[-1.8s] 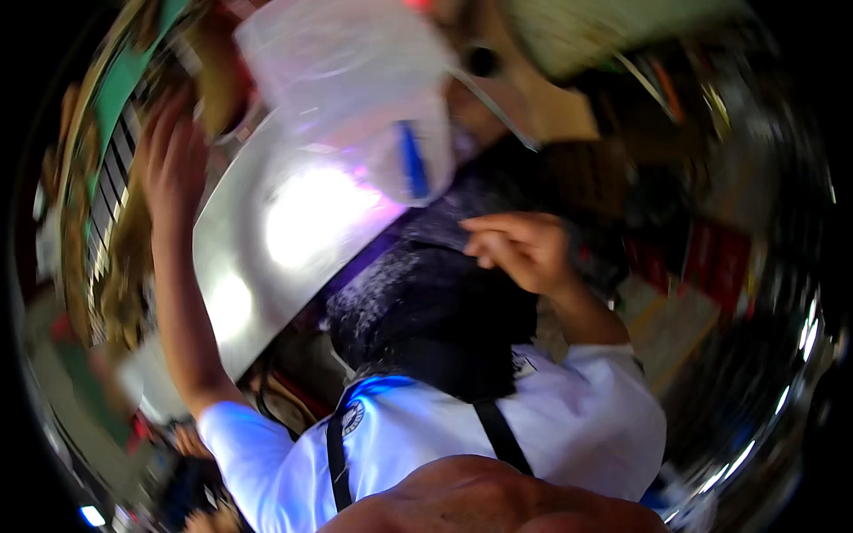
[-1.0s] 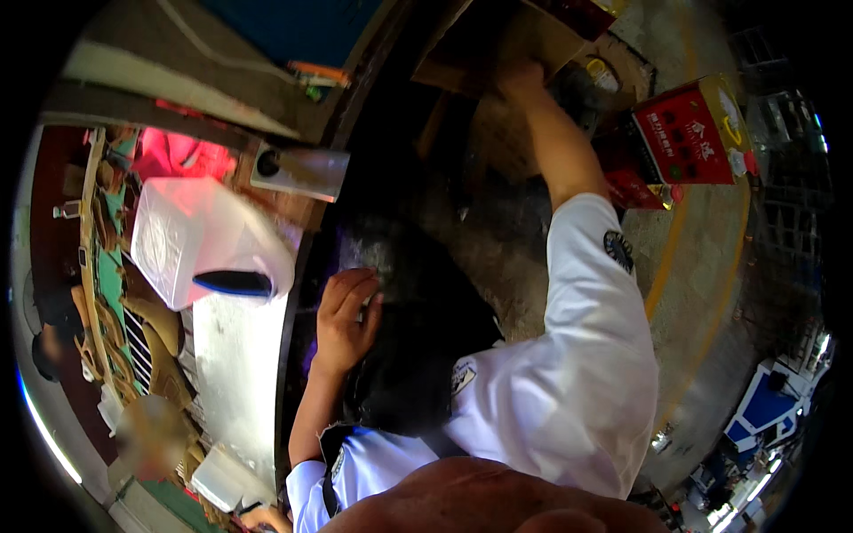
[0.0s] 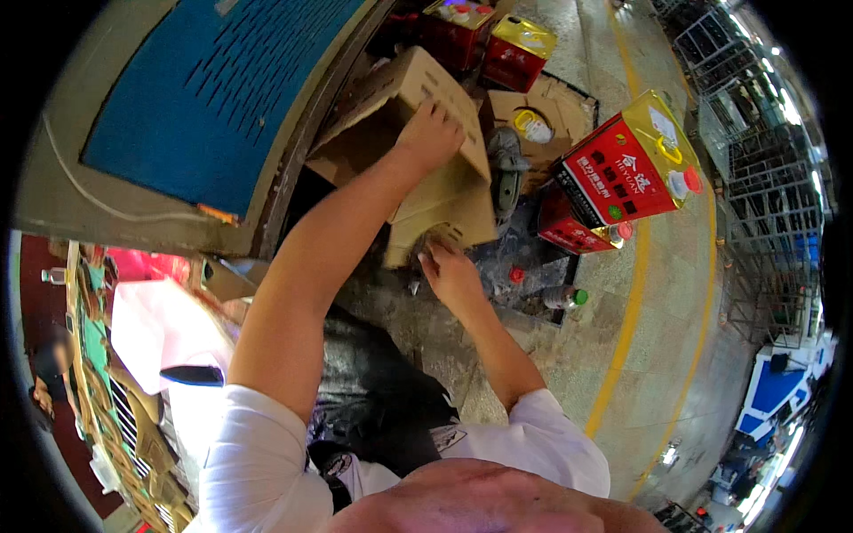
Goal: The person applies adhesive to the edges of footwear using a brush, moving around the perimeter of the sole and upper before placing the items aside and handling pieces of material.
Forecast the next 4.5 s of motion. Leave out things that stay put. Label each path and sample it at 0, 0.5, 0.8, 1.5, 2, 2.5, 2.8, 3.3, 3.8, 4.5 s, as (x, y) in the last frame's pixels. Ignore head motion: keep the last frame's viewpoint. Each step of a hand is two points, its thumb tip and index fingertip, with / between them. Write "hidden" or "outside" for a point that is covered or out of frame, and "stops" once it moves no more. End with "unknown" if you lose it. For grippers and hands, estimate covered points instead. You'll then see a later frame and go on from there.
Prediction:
open cardboard box: (407, 140) (403, 143) (400, 162) (406, 177) (408, 179) (412, 182) (418, 177) (411, 183) (416, 182) (419, 178)
torn cardboard piece with curved cutout: (446, 213) (431, 194) (437, 199) (463, 198) (470, 198) (459, 196) (460, 186) (458, 183) (471, 183) (441, 212)
left hand: (446, 143)/(453, 129) (429, 139)/(440, 123) (428, 137)/(436, 112) (461, 133)/(462, 130) (466, 127)/(470, 127) (458, 127)/(465, 129) (453, 119)/(462, 117) (453, 123)/(457, 118) (451, 121)/(460, 117) (444, 123)/(460, 118)
right hand: (426, 259)/(432, 257) (461, 191)/(460, 199) (471, 183)/(477, 199) (474, 157)/(484, 156) (495, 178)/(518, 176) (498, 186)/(511, 176) (520, 219)/(499, 188) (445, 188)/(455, 195) (453, 194)/(459, 191) (430, 213)/(442, 213)

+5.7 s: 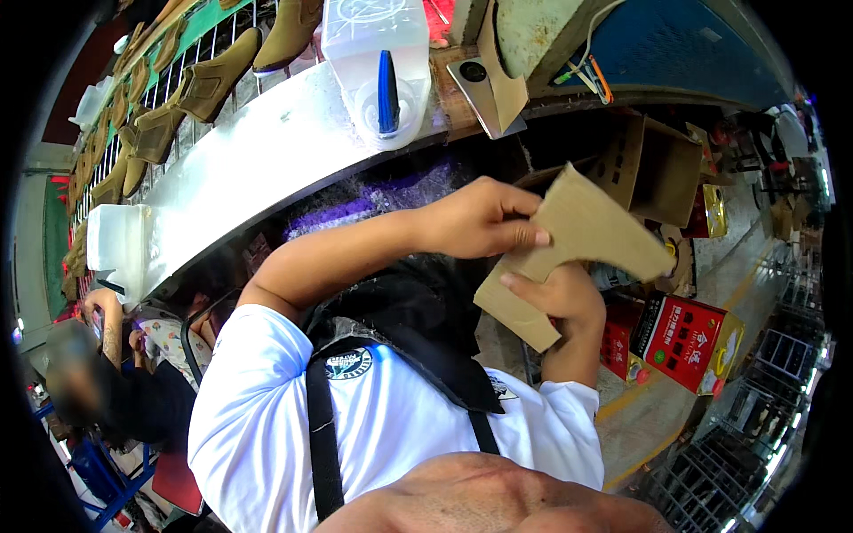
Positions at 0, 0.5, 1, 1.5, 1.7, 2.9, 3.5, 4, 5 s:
blue-green glue brush: (386, 93) (386, 93) (386, 93) (386, 93) (386, 93) (386, 93) (382, 93) (410, 100) (421, 115)
tan leather ankle boot: hidden hidden hidden hidden hidden (161, 125) (174, 120) (166, 130) (205, 172)
torn cardboard piece with curved cutout: (576, 240) (589, 167) (515, 73) (517, 78) (518, 79) (523, 93) stops
left hand: (545, 245)/(547, 229) (534, 165)/(510, 129) (516, 109)/(507, 82) (528, 127)/(522, 95) (529, 134)/(524, 96) (354, 234)/(360, 208) (189, 76)/(186, 67) (172, 111)/(160, 107) (241, 165)/(221, 131)
right hand: (520, 273)/(527, 239) (592, 251)/(605, 212) (527, 111)/(534, 107) (541, 115)/(546, 103) (548, 127)/(552, 108) (558, 177)/(569, 165) (420, 98)/(420, 54) (424, 105)/(438, 95) (450, 107)/(447, 110)

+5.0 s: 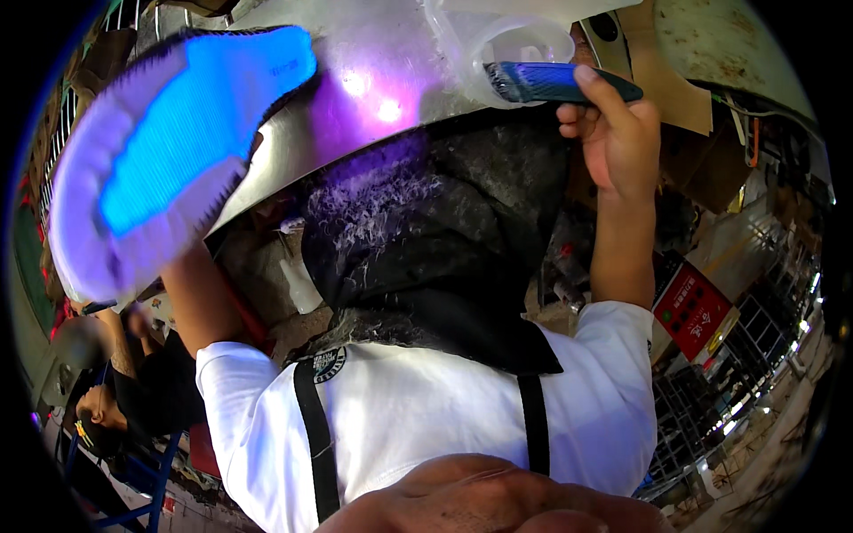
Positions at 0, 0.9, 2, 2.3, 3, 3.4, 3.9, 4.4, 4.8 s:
blue-green glue brush: (560, 83) (378, 270) (387, 113) (386, 96) (394, 195) (415, 247) (453, 306) (481, 325) (541, 358)
tan leather ankle boot: (180, 153) (288, 187) (286, 190) (288, 187) (297, 194) (304, 205) (321, 211) (354, 196) (385, 174)
left hand: (243, 136)/(195, 86) (277, 198)/(258, 205) (278, 212)/(267, 215) (280, 214)/(272, 217) (279, 198)/(275, 209) (288, 194)/(280, 187) (290, 173)/(289, 175) (306, 166)/(313, 143) (316, 170)/(349, 98)
right hand: (590, 78)/(576, 72) (405, 269)/(380, 227) (390, 121)/(382, 92) (382, 103)/(379, 76) (407, 208)/(384, 171) (429, 269)/(412, 229) (458, 316)/(459, 272) (486, 327)/(480, 286) (537, 335)/(536, 300)

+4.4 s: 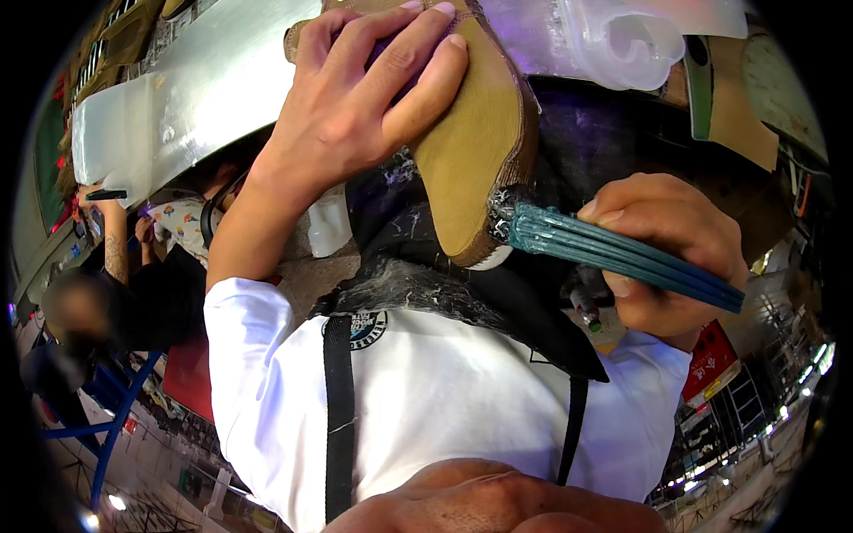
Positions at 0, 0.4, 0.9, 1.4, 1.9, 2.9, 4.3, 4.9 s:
blue-green glue brush: (616, 253) (685, 287) (751, 281) (752, 161) (708, 69) outside (672, 82) (649, 123)
tan leather ankle boot: (453, 113) (498, 99) (556, 50) outside outside outside outside (428, 41)
left hand: (416, 63)/(445, 35) (425, 72)/(502, 7) (464, 56)/outside outside outside outside (387, 46)/outside (394, 51)/outside
right hand: (601, 267)/(615, 214) (657, 283)/(685, 232) (750, 252)/(783, 222) (756, 163)/(790, 124) (706, 78)/(715, 23) unknown

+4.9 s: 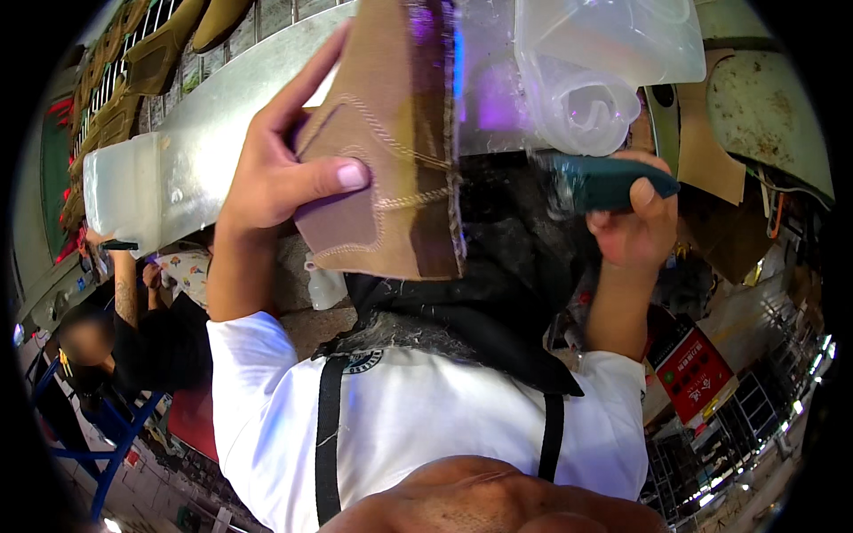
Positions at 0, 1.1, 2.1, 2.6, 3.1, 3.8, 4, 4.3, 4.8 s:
blue-green glue brush: (602, 183) (667, 87) (549, 277) (574, 228) (569, 280) (591, 287) (611, 279) (638, 256) (699, 250)
tan leather ankle boot: (393, 147) (432, 187) (416, 199) (415, 201) (409, 192) (407, 183) (411, 166) (401, 147) (373, 131)
left hand: (363, 167)/(343, 32) (397, 261)/(412, 90) (397, 221)/(384, 72) (412, 205)/(395, 61) (426, 166)/(397, 39) (403, 101)/(407, 24) (386, 77)/(393, 30) (345, 70)/(383, 59) (300, 127)/(367, 138)
right hand: (652, 181)/(623, 151) (670, 108)/(676, 60) (541, 296)/(551, 246) (573, 249)/(583, 197) (559, 299)/(569, 244) (591, 305)/(588, 238) (614, 286)/(607, 232) (651, 279)/(642, 223) (702, 283)/(696, 245)

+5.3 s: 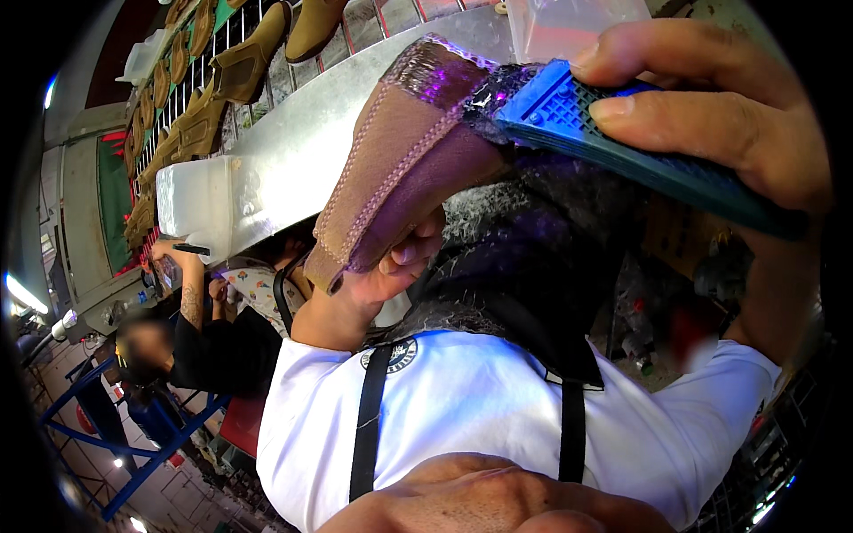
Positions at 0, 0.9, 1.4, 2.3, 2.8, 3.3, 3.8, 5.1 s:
blue-green glue brush: (633, 144) (645, 147) (573, 172) (675, 79) (670, 124) (664, 141) (643, 122) (646, 133)
tan leather ankle boot: (407, 147) (413, 198) (389, 176) (389, 94) outside outside outside outside
left hand: (380, 178)/(427, 183) (373, 165)/(404, 118) (385, 151)/(364, 67) (353, 132)/(371, 67) outside outside (430, 73)/(431, 48) (381, 114)/(378, 93)
right hand: (664, 160)/(622, 123) (689, 176)/(645, 120) (582, 203)/(567, 133) (715, 99)/(694, 79) (702, 148)/(682, 111) (684, 159)/(670, 126) (683, 126)/(651, 111) (664, 130)/(653, 111)

